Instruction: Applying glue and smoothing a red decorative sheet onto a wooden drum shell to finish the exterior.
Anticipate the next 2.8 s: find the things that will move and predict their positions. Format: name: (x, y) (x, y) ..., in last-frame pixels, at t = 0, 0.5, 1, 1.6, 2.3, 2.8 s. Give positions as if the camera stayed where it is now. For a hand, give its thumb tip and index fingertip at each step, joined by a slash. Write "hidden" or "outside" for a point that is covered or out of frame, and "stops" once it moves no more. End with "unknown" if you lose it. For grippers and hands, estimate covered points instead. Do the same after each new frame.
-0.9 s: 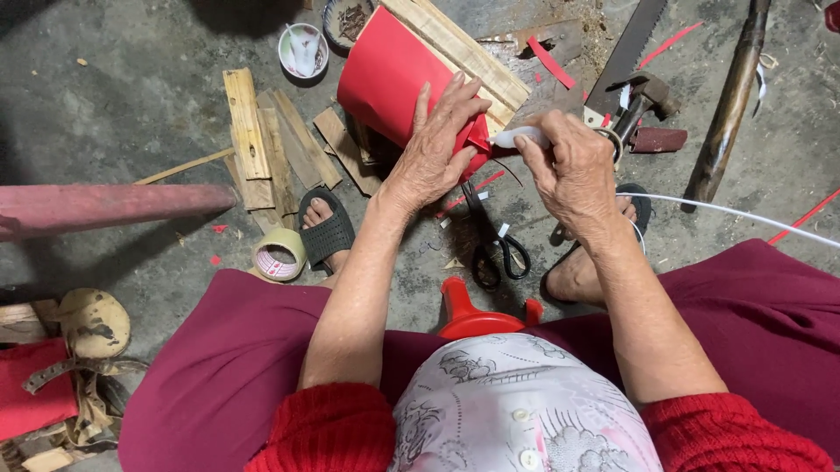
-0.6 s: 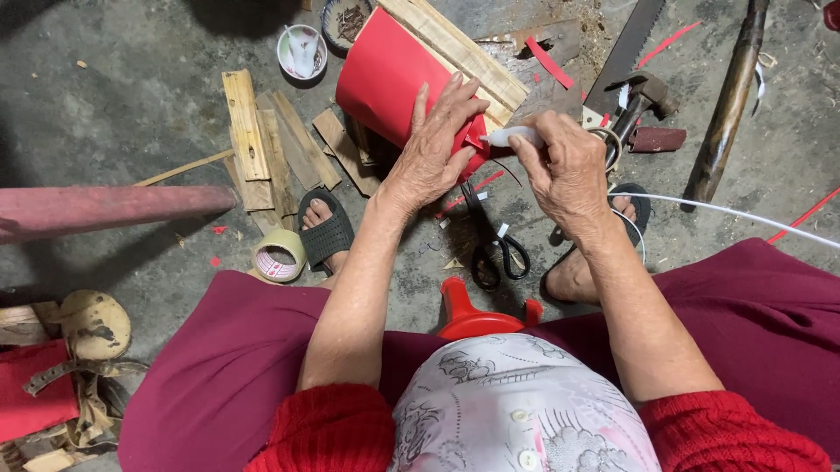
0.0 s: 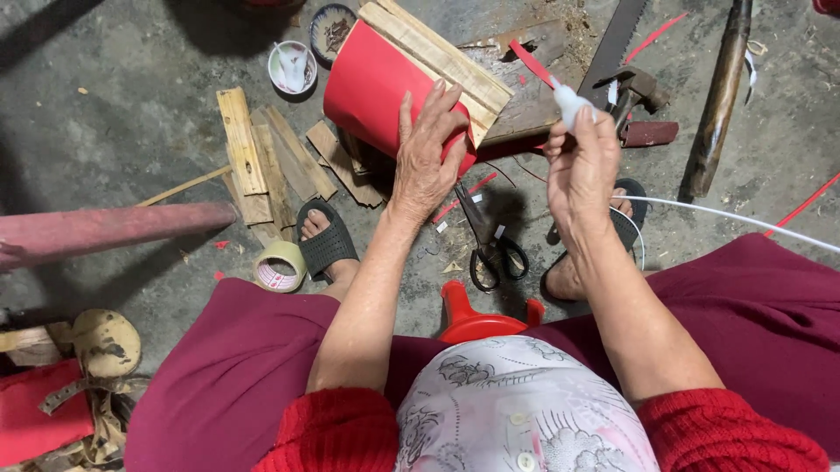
small white glue bottle: (571, 105) (548, 114) (536, 109) (537, 112) (526, 102) (526, 106)
left hand: (460, 139)/(467, 125) (475, 130)/(476, 131) (489, 132)/(484, 114) (484, 129)/(483, 113) (483, 129)/(483, 113) (485, 153)/(481, 113)
right hand: (584, 109)/(580, 110) (554, 121)/(556, 122) (547, 117)/(542, 121) (537, 119)/(540, 119) (537, 110)/(531, 113) (481, 128)/(489, 144)

